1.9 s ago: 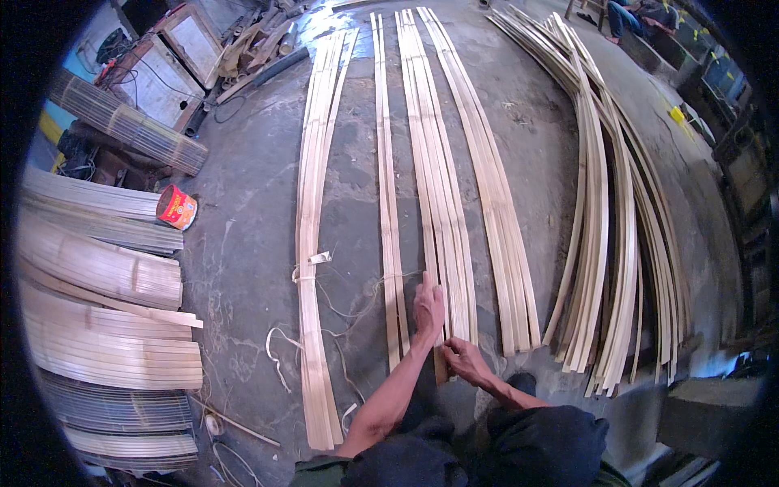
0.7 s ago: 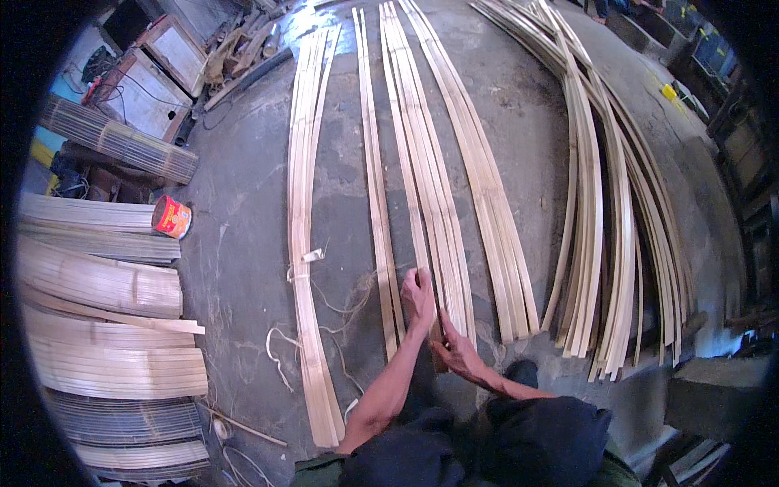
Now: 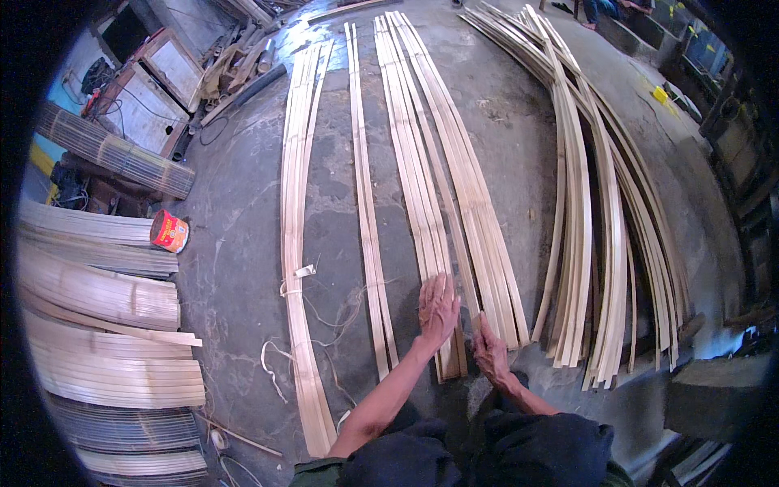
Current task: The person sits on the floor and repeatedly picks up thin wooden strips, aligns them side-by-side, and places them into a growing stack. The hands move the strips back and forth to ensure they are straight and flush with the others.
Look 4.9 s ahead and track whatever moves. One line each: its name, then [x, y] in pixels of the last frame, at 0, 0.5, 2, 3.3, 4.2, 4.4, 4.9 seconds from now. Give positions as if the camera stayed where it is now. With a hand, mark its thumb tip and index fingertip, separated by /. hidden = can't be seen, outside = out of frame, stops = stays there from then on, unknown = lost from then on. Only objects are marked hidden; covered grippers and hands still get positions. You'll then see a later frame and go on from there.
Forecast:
thin bamboo strip: [444, 190] [443, 193] [487, 188] [500, 205] [487, 170] [497, 165] [490, 164]
left hand: [457, 297]/[449, 277] [457, 307]/[450, 282] [464, 306]/[454, 281] [507, 324]/[510, 296] [497, 317]/[495, 293] [439, 305]/[424, 286] [385, 303]/[375, 292]
right hand: [477, 334]/[482, 312] [472, 338]/[476, 318] [519, 318]/[527, 300] [521, 318]/[526, 299] [525, 313]/[534, 294] stops

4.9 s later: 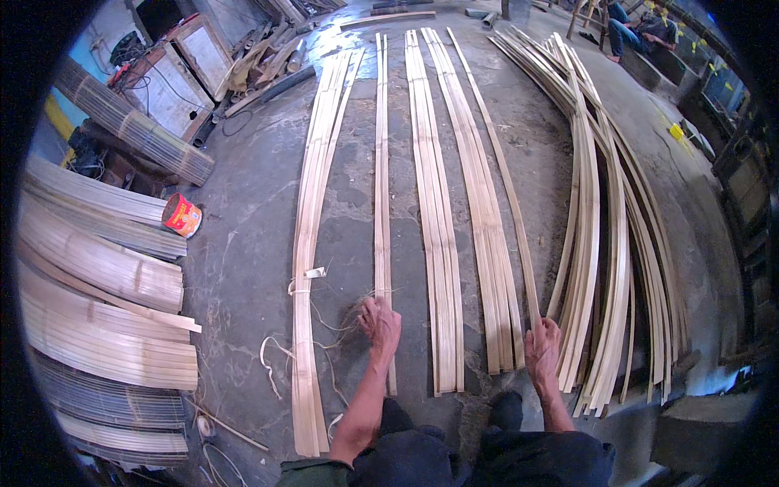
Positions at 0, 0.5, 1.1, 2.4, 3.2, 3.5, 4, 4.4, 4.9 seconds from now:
thin bamboo strip: [386, 198] [398, 200] [417, 203] [462, 203] [467, 208] [474, 208] [477, 210] stops
left hand: [391, 312]/[382, 300] [401, 314]/[399, 306] [428, 307]/[419, 290] [467, 305]/[462, 293] [463, 328]/[460, 302] [465, 328]/[461, 303] [488, 311]/[479, 284] stops
right hand: [531, 333]/[538, 318] [412, 377]/[410, 366] [425, 373]/[432, 378] [478, 355]/[484, 337] [487, 344]/[491, 331] [490, 345]/[495, 333] [487, 340]/[491, 328] [479, 348]/[484, 331] [477, 349]/[487, 325]

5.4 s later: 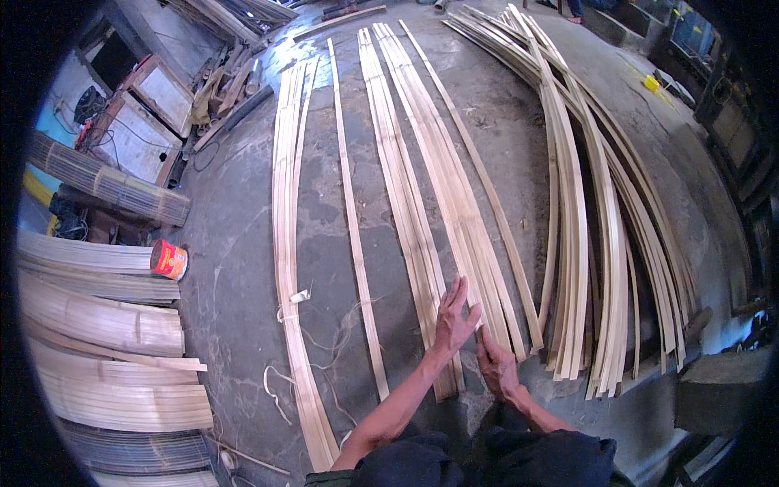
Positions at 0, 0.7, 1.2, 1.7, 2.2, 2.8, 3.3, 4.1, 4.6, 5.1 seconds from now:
thin bamboo strip: [489, 189] [489, 189] [489, 189] [489, 189] [489, 189] [489, 189] [489, 189] [491, 190] [494, 206] [492, 208]
thin bamboo strip: [441, 198] [441, 208] [473, 206] [488, 202] [488, 208] [494, 221] [483, 200] [487, 210] stops
left hand: [476, 309]/[461, 278] [472, 312]/[460, 285] [498, 326]/[494, 296] [502, 335]/[505, 307] [503, 336]/[505, 307] [501, 335]/[506, 306] [502, 334]/[512, 308] [509, 337]/[512, 309] [504, 337]/[510, 309] [501, 337]/[511, 308]
right hand: [480, 349]/[483, 327] [474, 351]/[479, 328] [514, 340]/[520, 321] [526, 329]/[529, 314] [521, 330]/[523, 314] [515, 332]/[518, 314] [516, 332]/[519, 313] [526, 315]/[533, 292] [524, 315]/[530, 296] [518, 324]/[526, 304]

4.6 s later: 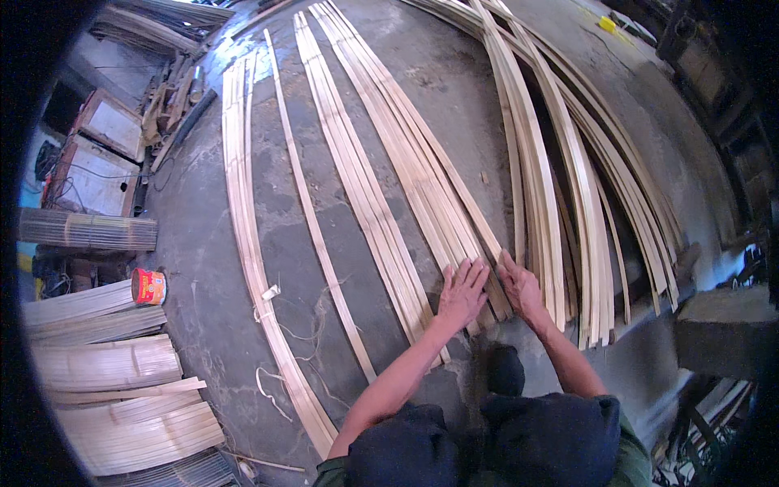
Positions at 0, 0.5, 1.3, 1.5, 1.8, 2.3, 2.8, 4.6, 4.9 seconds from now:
thin bamboo strip: [444, 162] [446, 165] [433, 148] [424, 153] stops
thin bamboo strip: [304, 195] [304, 195] [304, 195] [304, 195] [304, 195] [312, 192] [367, 167] [383, 172] [382, 175]
left hand: [485, 297]/[486, 267] [482, 296]/[487, 266] [484, 292]/[481, 263] [427, 289]/[407, 269] [357, 302]/[337, 300] [347, 282]/[347, 287] [410, 250]/[414, 259] [423, 262]/[416, 264] [421, 284]/[410, 261]
right hand: [501, 271]/[505, 250] [497, 281]/[502, 259] [505, 278]/[507, 255] [505, 276]/[509, 253] [469, 300]/[465, 279] [427, 343]/[418, 324] [436, 326]/[440, 295] [448, 316]/[447, 293] [444, 321]/[445, 296]

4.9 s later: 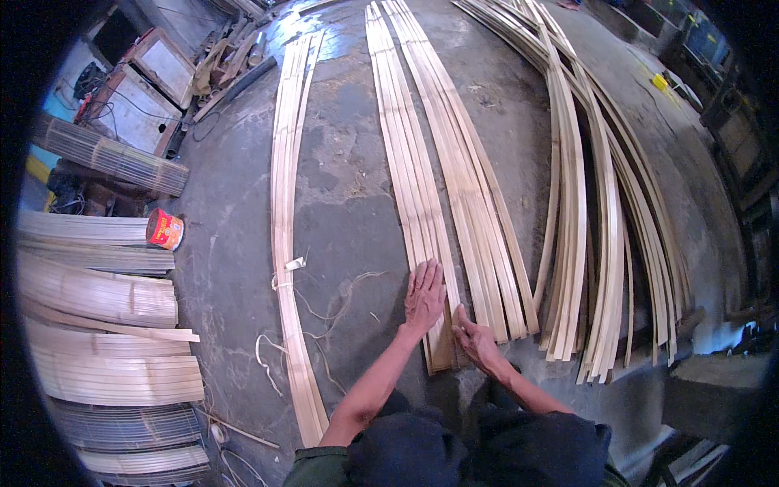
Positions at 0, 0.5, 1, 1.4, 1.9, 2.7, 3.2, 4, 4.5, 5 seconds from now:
thin bamboo strip: [430, 178] [430, 182] [435, 187] [439, 195] [437, 194] [431, 175] [431, 175] hidden hidden hidden
left hand: [442, 289]/[438, 265] [444, 288]/[436, 264] [444, 287]/[435, 261] [447, 289]/[440, 263] [450, 291]/[444, 265] stops
right hand: [457, 329]/[462, 306] [456, 329]/[464, 305] [456, 330]/[464, 306] [457, 331]/[465, 305] [455, 331]/[464, 307] [476, 324]/[484, 299] [479, 315]/[489, 292] [471, 326]/[479, 305] [480, 322]/[489, 302] [522, 295]/[527, 274]

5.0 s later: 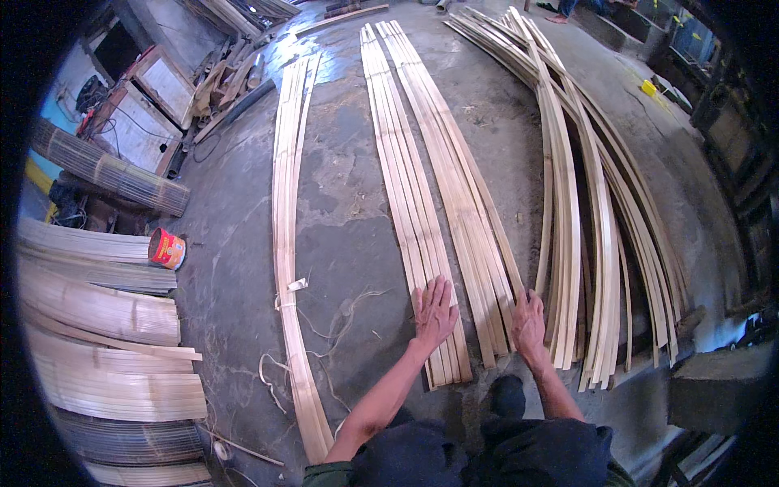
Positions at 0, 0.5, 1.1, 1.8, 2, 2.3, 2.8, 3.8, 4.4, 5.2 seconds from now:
thin bamboo strip: [483, 189] [481, 189] [446, 198] [447, 191] [443, 191] [443, 190] [397, 188] [369, 213] [378, 222] [381, 231]
right hand: [520, 309]/[523, 288] [515, 306]/[522, 284] [477, 326]/[480, 308] [485, 322]/[489, 301] [480, 325]/[486, 304] [478, 325]/[486, 304] [439, 338]/[443, 315] [412, 362]/[420, 328] [422, 354]/[427, 325] [430, 363]/[431, 337]

